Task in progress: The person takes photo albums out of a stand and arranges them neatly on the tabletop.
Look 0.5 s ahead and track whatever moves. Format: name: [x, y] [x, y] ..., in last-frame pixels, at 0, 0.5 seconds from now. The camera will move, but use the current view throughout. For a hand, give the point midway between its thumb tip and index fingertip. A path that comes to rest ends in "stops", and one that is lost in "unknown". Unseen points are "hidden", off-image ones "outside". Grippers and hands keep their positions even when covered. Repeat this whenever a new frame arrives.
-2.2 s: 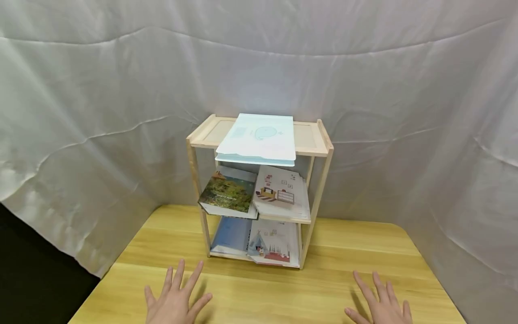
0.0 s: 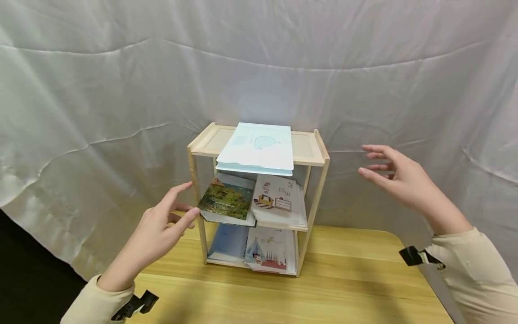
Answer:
left hand: [199, 196] [208, 180]
right hand: [362, 159] [343, 133]

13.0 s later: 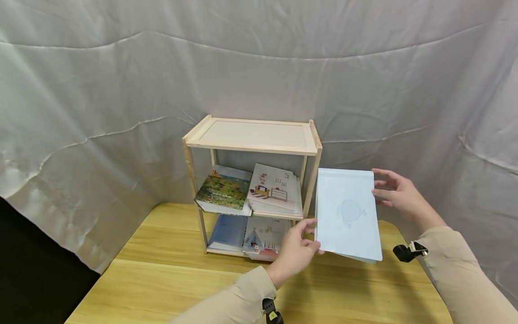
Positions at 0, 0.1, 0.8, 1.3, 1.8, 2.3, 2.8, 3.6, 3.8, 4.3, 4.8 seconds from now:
light blue whale photo albums: [347, 213] [347, 217] [341, 236] [335, 248] [332, 254] [332, 258] [331, 258] [331, 257] [332, 257] [331, 254] [332, 252]
left hand: [321, 232] [321, 234] [319, 253] [316, 263] [314, 269] [313, 274] [313, 277] [314, 273] [314, 273] [316, 272] [317, 269]
right hand: [372, 179] [371, 184] [360, 207] [355, 222] [351, 231] [350, 235] [347, 236] stops

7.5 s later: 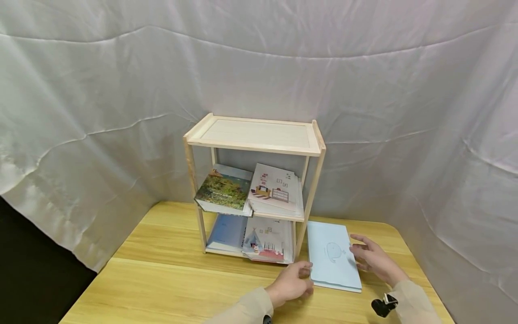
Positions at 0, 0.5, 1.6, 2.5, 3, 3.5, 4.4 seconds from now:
left hand: [315, 275] [313, 271] [290, 252] [267, 230] [254, 215] [249, 202] [251, 191]
right hand: [352, 242] [351, 240] [339, 232] [334, 231] [325, 233] [325, 227] [311, 219]

